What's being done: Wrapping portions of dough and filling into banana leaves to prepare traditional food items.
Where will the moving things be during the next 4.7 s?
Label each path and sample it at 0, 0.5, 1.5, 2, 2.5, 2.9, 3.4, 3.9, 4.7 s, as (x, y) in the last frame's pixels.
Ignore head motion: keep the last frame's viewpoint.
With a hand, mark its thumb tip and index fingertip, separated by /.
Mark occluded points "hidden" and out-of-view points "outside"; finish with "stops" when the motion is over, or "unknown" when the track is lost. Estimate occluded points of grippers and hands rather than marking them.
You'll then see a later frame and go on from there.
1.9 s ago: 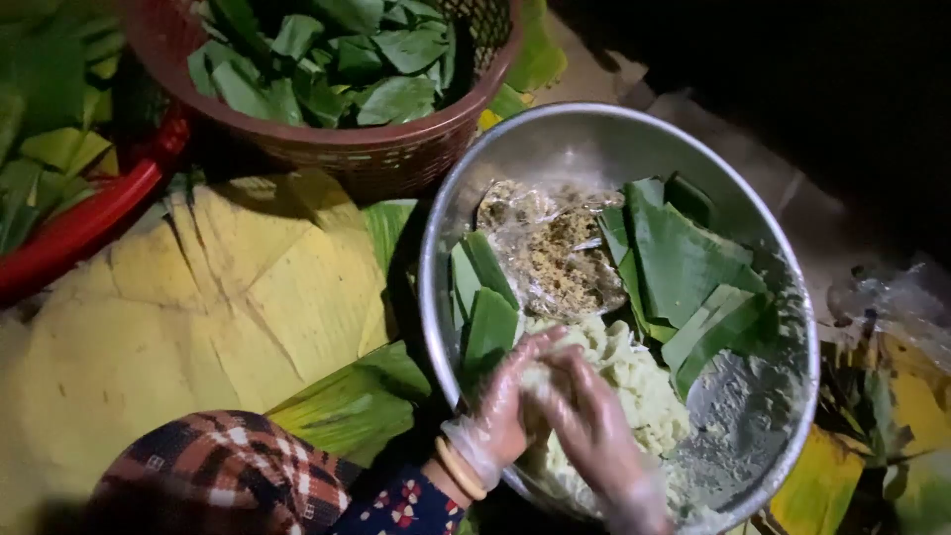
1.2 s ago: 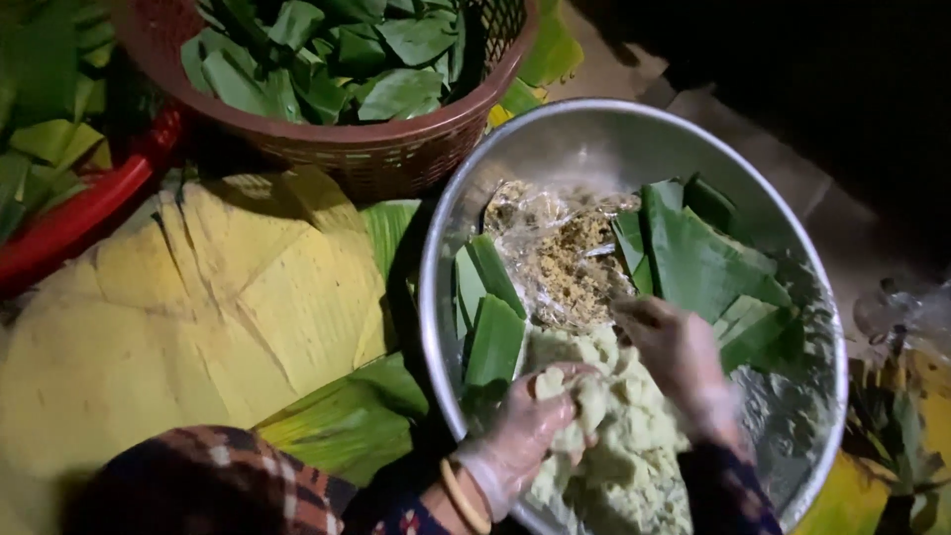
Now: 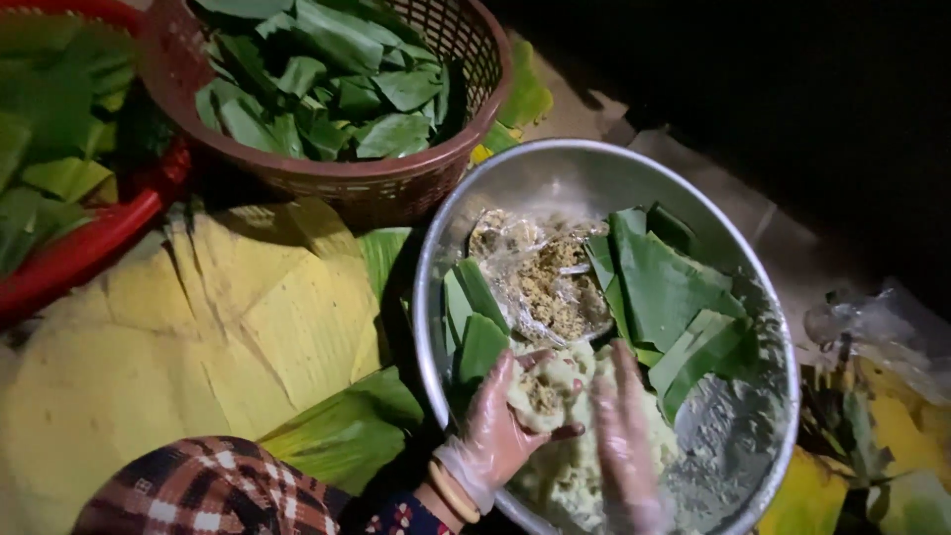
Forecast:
pale dough portion: (544, 392) (524, 399) hidden hidden (568, 487) (572, 489) (574, 479) (575, 480) hidden
green banana leaf piece: (480, 352) (480, 352) (480, 352) (500, 337) (525, 383) (521, 402) (507, 397) (510, 395) (545, 398)
left hand: (505, 354)/(538, 350) (525, 378)/(545, 344) (513, 372)/(547, 356) (508, 354)/(492, 307) (502, 379)/(531, 371) (526, 411)/(510, 387) (510, 412)/(494, 361) (510, 394)/(495, 359) (533, 402)/(548, 408)
right hand: (589, 383)/(607, 346) (528, 405)/(545, 348) (495, 392)/(520, 349) (563, 452)/(555, 436) (602, 464)/(585, 441) (604, 460)/(589, 437) (609, 456)/(595, 425) (586, 471)/(595, 427) (546, 422)/(558, 380)

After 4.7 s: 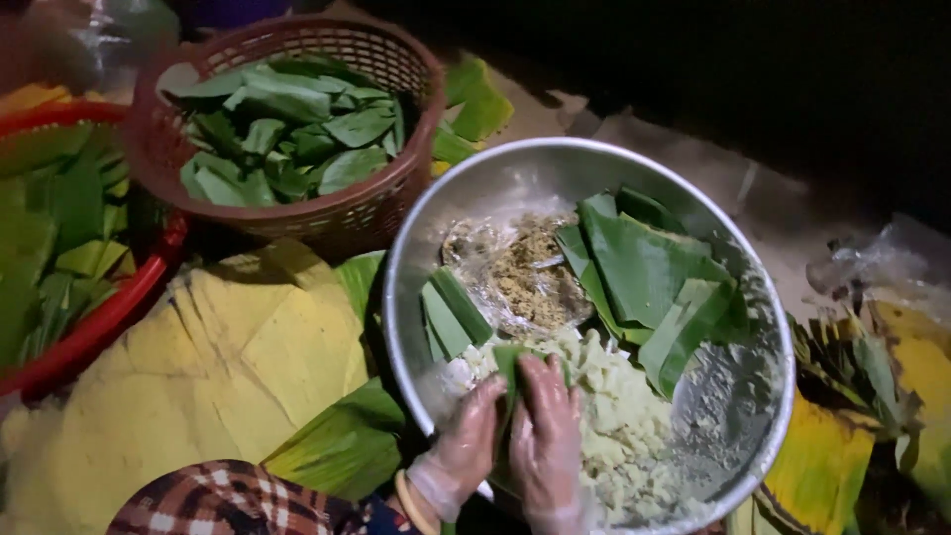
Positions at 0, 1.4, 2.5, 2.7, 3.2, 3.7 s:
green banana leaf piece: (514, 379) (526, 371) (509, 389) (504, 392) (514, 386) (368, 215)
left hand: (500, 386)/(520, 388) (483, 344)/(502, 340) (509, 372)/(514, 341) (495, 367)/(508, 349) (505, 361)/(523, 376) (279, 174)/(314, 182)
right hand: (519, 402)/(523, 359) (574, 405)/(558, 342) (534, 408)/(531, 395) (518, 399)/(508, 396) (526, 415)/(539, 376) (532, 395)/(532, 367)

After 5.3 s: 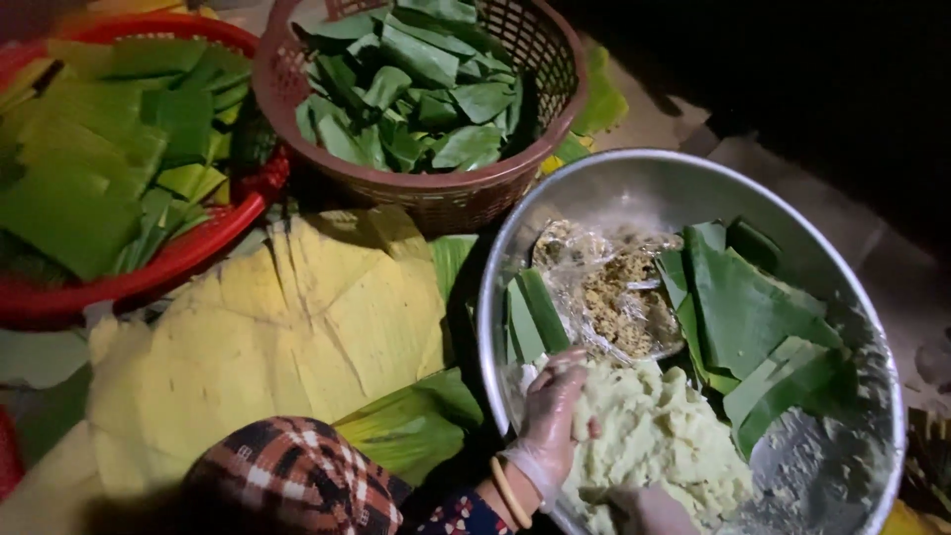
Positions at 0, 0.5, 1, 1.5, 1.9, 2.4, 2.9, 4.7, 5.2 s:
pale dough portion: hidden hidden (577, 406) (592, 400) (586, 403) (574, 394) (581, 367) (563, 440) (555, 444)
left hand: (581, 370)/(585, 354) (577, 410)/(585, 356) (577, 378)/(592, 363) (608, 393)/(604, 373) (573, 349)/(577, 338) (577, 381)/(574, 348) (557, 343)/(581, 334) unknown
right hand: (617, 513)/(595, 499) (600, 519)/(595, 515) (583, 420)/(583, 386) (663, 424)/(657, 412) (616, 343)/(607, 324) (597, 310)/(594, 293) (606, 381)/(618, 353) (571, 444)/(565, 413) (566, 444)/(557, 415)

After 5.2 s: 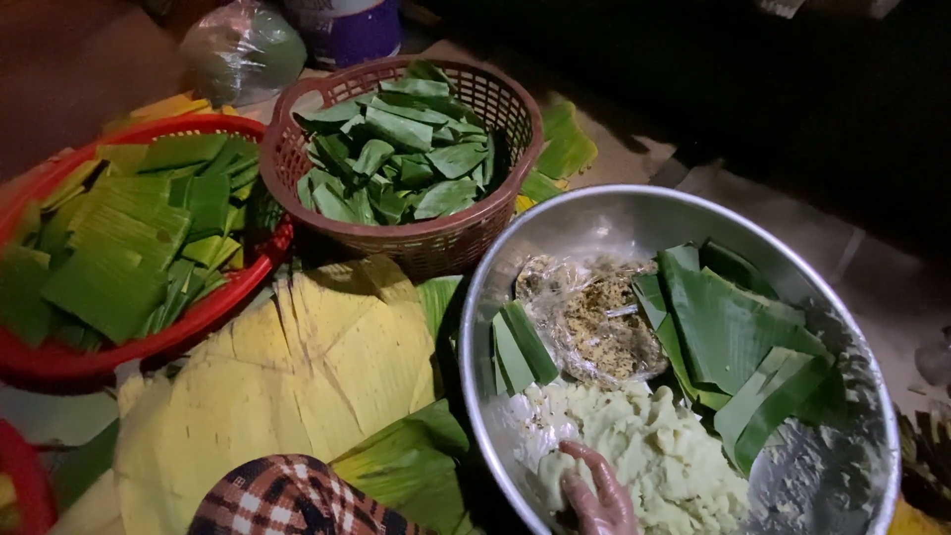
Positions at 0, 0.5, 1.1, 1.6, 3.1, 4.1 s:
pale dough portion: (559, 479) (567, 483) (560, 476) (585, 440) (579, 420) (571, 458)
right hand: (569, 477)/(560, 448) (574, 480)/(563, 451) (569, 478)/(558, 448) (592, 453)/(589, 407) (585, 467)/(598, 435) (563, 480)/(581, 413)

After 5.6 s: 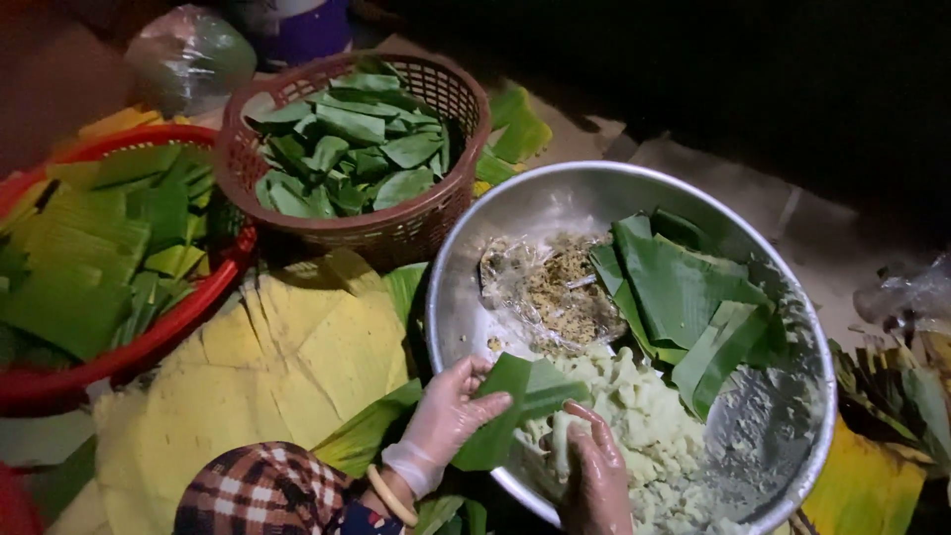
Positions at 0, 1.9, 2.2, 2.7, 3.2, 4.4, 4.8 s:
pale dough portion: (565, 443) (485, 480) (478, 438) hidden hidden hidden hidden
green banana leaf piece: (495, 412) (494, 445) (512, 449) (498, 464) (491, 481) (488, 472) (358, 181)
banana leaf piece with curled edge: (550, 389) (514, 373) stops
left hand: (509, 400)/(501, 377) (481, 432)/(498, 423) (483, 437)/(498, 454) (488, 484)/(496, 437) (487, 485)/(490, 460) (452, 419)/(487, 457) (284, 164)/(330, 197)
right hand: (569, 432)/(560, 407) (535, 501)/(521, 449) (507, 496)/(520, 455) (519, 501)/(520, 456) (502, 514)/(513, 482) (488, 494)/(485, 455) (559, 399)/(563, 393)

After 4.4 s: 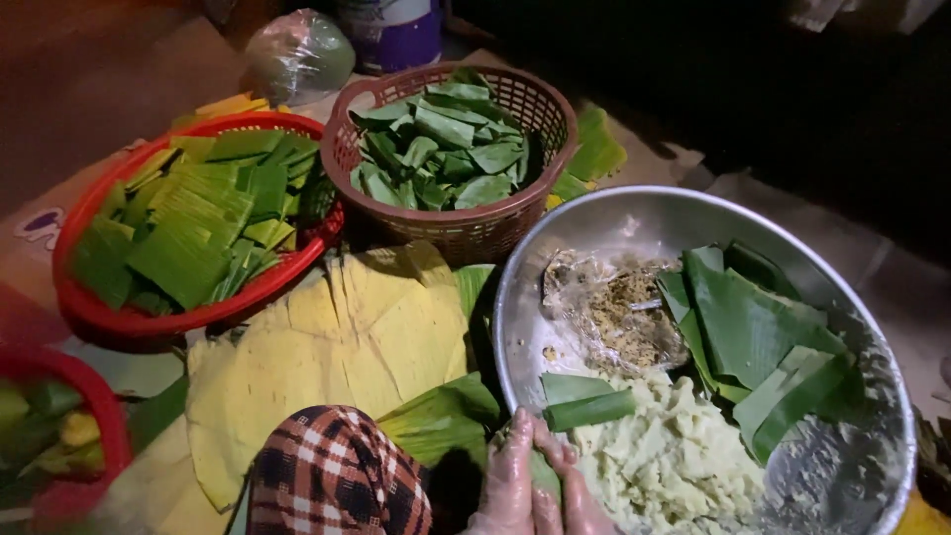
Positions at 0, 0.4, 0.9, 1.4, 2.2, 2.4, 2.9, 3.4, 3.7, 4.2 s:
pale dough portion: hidden hidden hidden hidden (617, 407) (578, 385) (585, 399) (589, 401) (601, 405) (602, 410)
green banana leaf piece: (541, 476) (469, 178) (440, 112) stops
left hand: (518, 417)/(548, 460) (432, 152)/(455, 188) (597, 374)/(605, 358) (604, 375)/(610, 368) (613, 389)/(622, 362) (595, 379)/(598, 362) (596, 385)/(595, 370) (588, 377)/(602, 377) (589, 368)/(602, 379) (615, 407)/(612, 376)
right hand: (540, 496)/(540, 459) (616, 420)/(616, 415) (601, 488)/(610, 501) (612, 504)/(608, 502) (630, 419)/(624, 394) (641, 429)/(638, 407) (621, 522)/(614, 521) (583, 406)/(565, 408) (618, 430)/(618, 402) (665, 436)/(662, 422)

